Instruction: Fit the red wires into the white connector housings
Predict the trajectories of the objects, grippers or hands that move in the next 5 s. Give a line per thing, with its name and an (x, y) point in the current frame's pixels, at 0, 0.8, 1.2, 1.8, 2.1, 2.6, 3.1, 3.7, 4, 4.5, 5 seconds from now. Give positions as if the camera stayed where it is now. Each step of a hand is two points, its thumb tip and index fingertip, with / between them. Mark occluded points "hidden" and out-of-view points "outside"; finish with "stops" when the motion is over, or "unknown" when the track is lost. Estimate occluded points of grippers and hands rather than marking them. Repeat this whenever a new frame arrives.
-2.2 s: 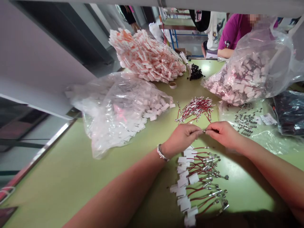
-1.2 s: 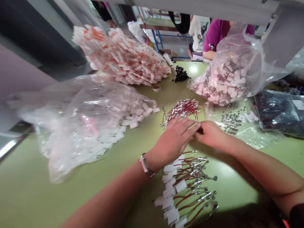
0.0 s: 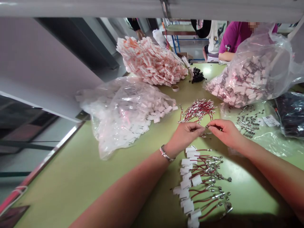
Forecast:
red wire with metal terminals: (203, 129) (200, 134) (197, 137) stops
red wire with metal terminals: hidden hidden hidden (193, 118) (204, 128) (204, 131) (198, 133) stops
red wire with metal terminals: hidden hidden hidden hidden hidden hidden hidden hidden hidden (191, 114) (205, 125)
left hand: (204, 130)/(205, 132) (198, 120)/(198, 120) (193, 119)/(193, 122) (196, 121)/(197, 121) (205, 129)/(206, 132) (205, 132)/(205, 136) (197, 120)/(197, 120) (193, 121)/(192, 123) (193, 119)/(192, 122) (190, 116)/(192, 118) (205, 127)/(202, 135)
right hand: (210, 128)/(207, 130) (210, 132)/(210, 135) (244, 122)/(242, 123) (236, 126)/(236, 127) (212, 128)/(211, 130) (210, 132)/(210, 136) (208, 134)/(207, 136) (234, 121)/(235, 123) (229, 123)/(230, 125) (226, 119)/(226, 121) (209, 127)/(207, 129)

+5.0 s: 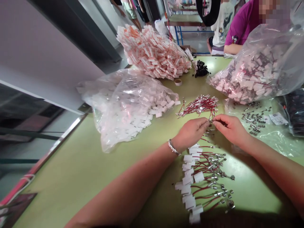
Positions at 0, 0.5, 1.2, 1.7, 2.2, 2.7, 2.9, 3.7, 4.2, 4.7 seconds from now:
red wire with metal terminals: (209, 121) (210, 131) (204, 129) (200, 128) hidden hidden hidden hidden hidden hidden
red wire with metal terminals: hidden hidden (200, 121) (193, 112) (199, 116) (202, 120) (205, 120) (200, 127) hidden hidden
left hand: (209, 124)/(205, 132) (206, 133)/(205, 135) (204, 117)/(205, 123) (197, 112)/(198, 115) (200, 117)/(203, 121) (204, 120)/(206, 126) (205, 121)/(205, 129) (193, 127)/(195, 131) (155, 118)/(158, 114) (155, 112)/(156, 106)
right hand: (214, 124)/(211, 126) (212, 130)/(216, 136) (204, 127)/(205, 128) (246, 114)/(245, 115) (248, 115)/(248, 118) (221, 118)/(219, 118) (210, 121)/(207, 123) (213, 126)/(212, 129) (201, 133)/(203, 140) (205, 130)/(205, 131)

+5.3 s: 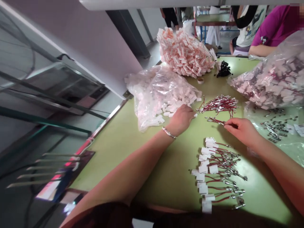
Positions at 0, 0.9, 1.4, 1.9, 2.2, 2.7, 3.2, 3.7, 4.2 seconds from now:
white connector housing: (195, 115) (213, 122) (215, 124) (218, 126) (219, 130) (210, 140) stops
white connector housing: hidden hidden hidden hidden hidden (186, 119) (194, 121) (208, 119) (214, 125)
left hand: (195, 116)/(197, 116) (212, 119)/(215, 118) (214, 123)/(217, 121) (217, 125)/(219, 125) (217, 128)/(221, 126) (185, 121)/(190, 120) (195, 115)/(193, 115) (206, 117)/(205, 118) (212, 123)/(213, 123)
right hand: (225, 127)/(224, 129) (223, 129)/(222, 133) (223, 130)/(225, 136) (221, 131)/(227, 138) (219, 133)/(224, 141) (219, 122)/(220, 124) (225, 123)/(225, 124) (221, 128)/(223, 132) (219, 131)/(222, 137)

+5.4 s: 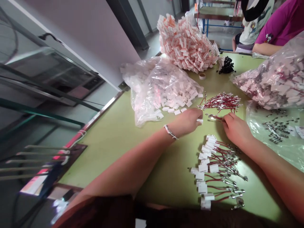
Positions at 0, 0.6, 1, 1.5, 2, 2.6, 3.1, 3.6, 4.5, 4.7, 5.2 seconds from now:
white connector housing: (200, 121) (210, 119) (213, 123) (215, 124) (210, 137) (210, 137) (210, 137) (210, 137) hidden hidden hidden
white connector housing: hidden hidden hidden hidden hidden (206, 115) (210, 117) (212, 119) (209, 131) stops
left hand: (200, 123)/(200, 123) (210, 120)/(212, 117) (213, 123)/(216, 121) (214, 122)/(214, 118) (189, 111)/(190, 113) (206, 114)/(208, 111) (208, 116)/(211, 114) (212, 118)/(212, 116) (201, 107)/(198, 106) (191, 106)/(191, 106) (203, 113)/(205, 109)
right hand: (224, 122)/(224, 124) (221, 127)/(222, 133) (219, 129)/(221, 137) (218, 130)/(222, 137) (223, 119)/(223, 122) (224, 125)/(222, 126) (218, 128)/(220, 135) (219, 126)/(222, 133) (216, 132)/(217, 138) (221, 121)/(220, 123) (224, 125)/(223, 127)

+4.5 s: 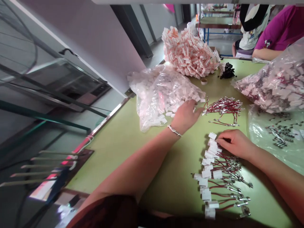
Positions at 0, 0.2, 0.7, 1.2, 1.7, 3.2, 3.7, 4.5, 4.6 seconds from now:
white connector housing: hidden hidden (204, 113) (211, 122) (214, 125) (217, 133) (213, 133) stops
left hand: (203, 111)/(200, 110) (194, 110)/(193, 110) (206, 118)/(207, 113) (211, 119)/(212, 118) (216, 122)/(217, 121) (214, 128)/(213, 125) (182, 106)/(181, 110) (205, 112)/(205, 113) (207, 114)/(208, 115)
right hand: (219, 136)/(220, 143) (223, 125)/(222, 127) (226, 129)/(226, 131) (221, 131)/(219, 134) (219, 135)/(225, 147) (219, 137)/(223, 144) (225, 125)/(226, 127) (225, 129)/(225, 131) (227, 128)/(227, 130)

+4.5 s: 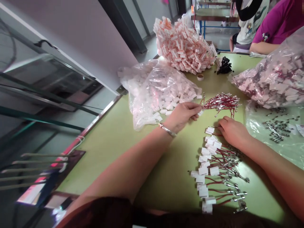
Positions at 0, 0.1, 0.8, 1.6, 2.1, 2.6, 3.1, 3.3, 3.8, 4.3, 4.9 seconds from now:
white connector housing: (200, 112) (203, 115) (210, 118) (213, 122) (215, 132) (218, 124) (211, 136) (213, 137) (213, 137) (213, 137) hidden
red wire with metal terminals: hidden hidden hidden hidden (234, 113) (234, 113) (233, 117) (236, 119) (229, 119) (225, 113) (230, 122)
left hand: (201, 108)/(202, 109) (203, 111)/(205, 112) (209, 119)/(210, 115) (214, 125)/(216, 122) (215, 134)/(215, 132) (217, 127)/(218, 126) (221, 139)/(216, 143) (219, 132)/(218, 136) (227, 114)/(229, 119) (224, 114)/(224, 120) (229, 122)/(226, 130)
right hand: (222, 126)/(222, 128) (224, 124)/(224, 126) (221, 122)/(222, 127) (221, 128)/(224, 132) (219, 136)/(223, 142) (228, 122)/(230, 130) (234, 122)/(236, 126) (240, 114)/(239, 119) (231, 120)/(229, 123) (266, 125)/(269, 125) (238, 127)/(235, 129)

